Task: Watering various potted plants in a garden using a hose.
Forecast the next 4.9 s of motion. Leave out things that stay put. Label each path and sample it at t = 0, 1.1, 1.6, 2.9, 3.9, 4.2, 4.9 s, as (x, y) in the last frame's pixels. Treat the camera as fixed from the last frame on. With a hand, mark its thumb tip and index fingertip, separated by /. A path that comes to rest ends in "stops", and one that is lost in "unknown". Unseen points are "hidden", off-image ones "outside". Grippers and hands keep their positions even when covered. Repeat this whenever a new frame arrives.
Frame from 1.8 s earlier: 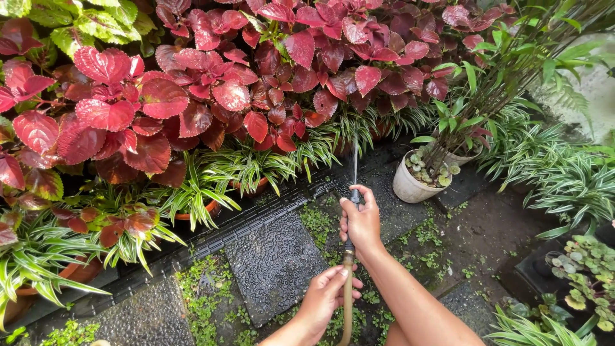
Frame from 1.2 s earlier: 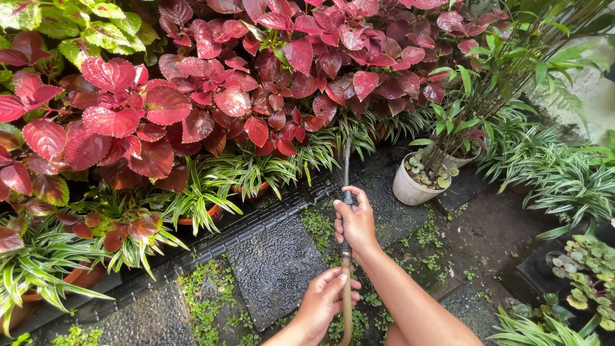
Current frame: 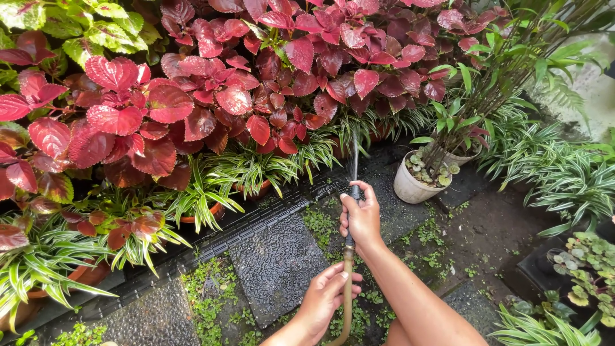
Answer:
tan garden hose with dark spray nozzle: (349, 249) (335, 253) (340, 253) (327, 256) (348, 250) (365, 248) (369, 212)
left hand: (346, 274)/(355, 264) (336, 278)/(343, 265) (340, 278)/(344, 262) (334, 277)/(342, 269) (347, 272)/(352, 263) (363, 279)/(372, 274) (365, 219)/(371, 231)
right hand: (342, 196)/(348, 184) (325, 199)/(330, 186) (332, 197)/(337, 185) (307, 205)/(309, 192) (338, 197)/(342, 186) (363, 192)/(368, 181) (376, 156)/(382, 149)

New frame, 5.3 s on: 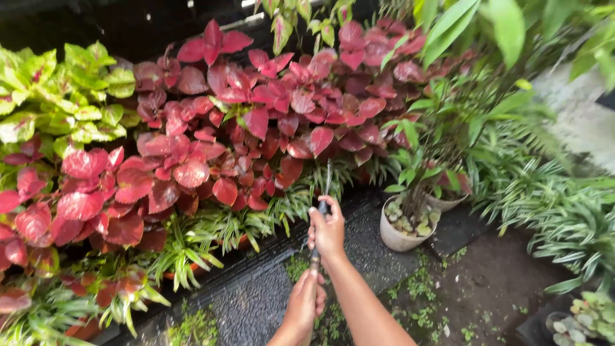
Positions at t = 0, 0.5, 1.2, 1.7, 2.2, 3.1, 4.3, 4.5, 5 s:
tan garden hose with dark spray nozzle: (314, 261) (319, 269) (330, 263) (354, 274) (345, 269) (342, 267) (336, 267) (342, 266) (353, 265)
left hand: (313, 271)/(323, 284) (317, 276)/(325, 291) (334, 270)/(341, 285) (362, 276)/(366, 304) (348, 273)/(355, 294) (346, 278)/(355, 297) (340, 272)/(348, 292) (346, 272)/(352, 294) (353, 271)/(354, 290)
right hand: (312, 209)/(316, 200) (314, 220)/(319, 209) (318, 213)/(325, 201) (342, 225)/(348, 214) (335, 222)/(342, 210) (329, 220)/(335, 207) (321, 221)/(323, 212) (333, 217)/(334, 211) (359, 212)/(362, 207)

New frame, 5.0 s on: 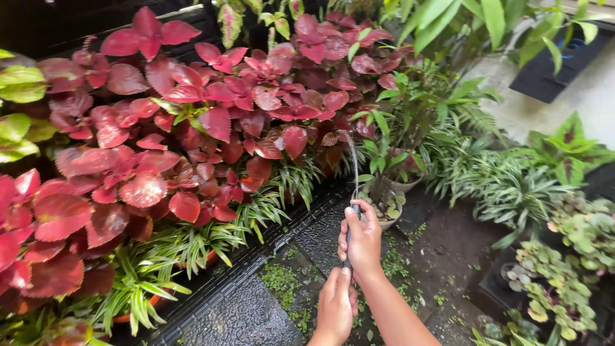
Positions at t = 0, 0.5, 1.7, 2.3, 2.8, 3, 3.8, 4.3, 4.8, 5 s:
tan garden hose with dark spray nozzle: (347, 263) (358, 273) (292, 286) (253, 296) (301, 277) (311, 274) (319, 258) (302, 262) (266, 320) hidden
left hand: (346, 269)/(350, 288) (356, 278)/(361, 297) (297, 291)/(311, 301) (261, 301)/(277, 312) (309, 282)/(319, 292) (316, 280)/(328, 285) (324, 263)/(335, 280) (313, 296)/(308, 289) outside (260, 310)/outside
right hand: (347, 209)/(348, 204) (361, 222)/(363, 216) (262, 242)/(259, 236) (216, 256)/(214, 249) (286, 225)/(285, 218) (305, 224)/(304, 215) (311, 196)/(310, 188) (281, 147)/(282, 142) outside unknown

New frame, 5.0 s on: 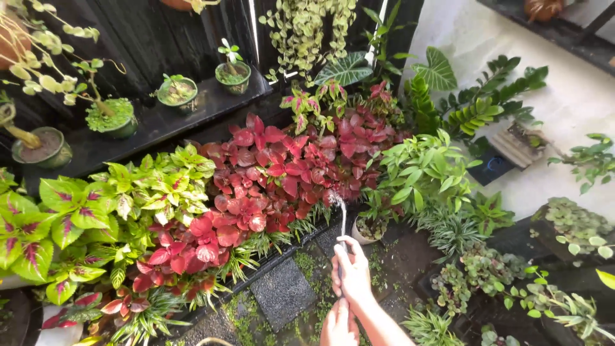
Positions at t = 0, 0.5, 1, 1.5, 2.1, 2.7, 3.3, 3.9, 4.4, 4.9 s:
tan garden hose with dark spray nozzle: (343, 295) (344, 293) (372, 279) (382, 255) (347, 217) (342, 222) (341, 213) (334, 191) (323, 176) (320, 167)
left hand: (343, 299)/(353, 307) (344, 296)/(352, 314) (365, 281)/(374, 297) (374, 256)/(389, 271) (346, 219)/(360, 238) (340, 228)/(351, 247) (343, 220)/(346, 233) (334, 196)/(339, 213) (326, 184)/(335, 202) (326, 180)/(341, 187)
right hand: (336, 247)/(334, 240) (335, 241)/(333, 233) (373, 230)/(370, 221) (372, 205)/(367, 198) (334, 171)/(332, 168) (336, 175)/(337, 172) (346, 164)/(348, 161) (332, 144)/(333, 140) (312, 130)/(311, 123) (310, 117)/(309, 108)

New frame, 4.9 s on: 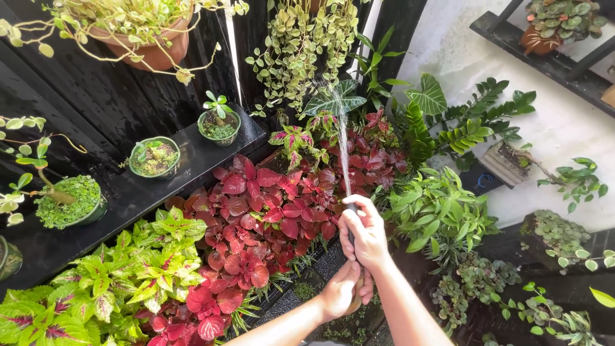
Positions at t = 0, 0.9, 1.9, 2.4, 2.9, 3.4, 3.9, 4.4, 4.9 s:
tan garden hose with dark spray nozzle: (357, 259) (348, 238) (343, 231) (339, 228) (344, 214) (351, 197) (351, 176) (357, 173) (359, 180)
left hand: (357, 262)/(373, 266) (347, 241)/(356, 258) (343, 233)/(357, 239) (340, 228)/(351, 241) (344, 213)/(354, 228) (352, 197)/(361, 212) (349, 177)/(360, 195) (356, 174)/(364, 194) (358, 182)/(368, 200)
right hand: (346, 213)/(343, 201) (347, 187)/(349, 176) (344, 181)/(343, 168) (340, 177)/(340, 163) (341, 162)/(340, 150) (346, 134)/(344, 123) (345, 109)/(343, 98) (352, 103)/(350, 92) (355, 112)/(353, 100)

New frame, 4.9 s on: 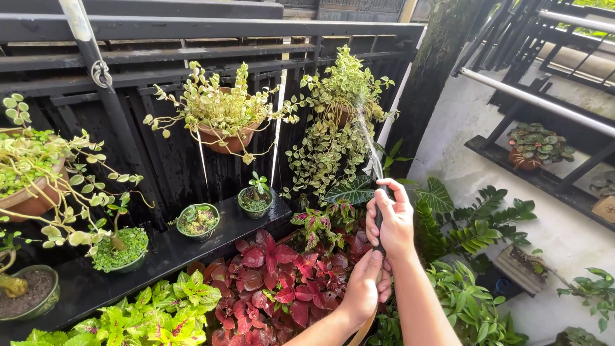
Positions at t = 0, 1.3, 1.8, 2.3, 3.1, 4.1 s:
tan garden hose with dark spray nozzle: (380, 249) (405, 321) outside outside outside outside
left hand: (378, 251)/(387, 270) (398, 321)/(405, 342) outside outside outside outside
right hand: (378, 193)/(376, 184) (405, 262)/(404, 255) (458, 334)/(453, 322) outside outside outside

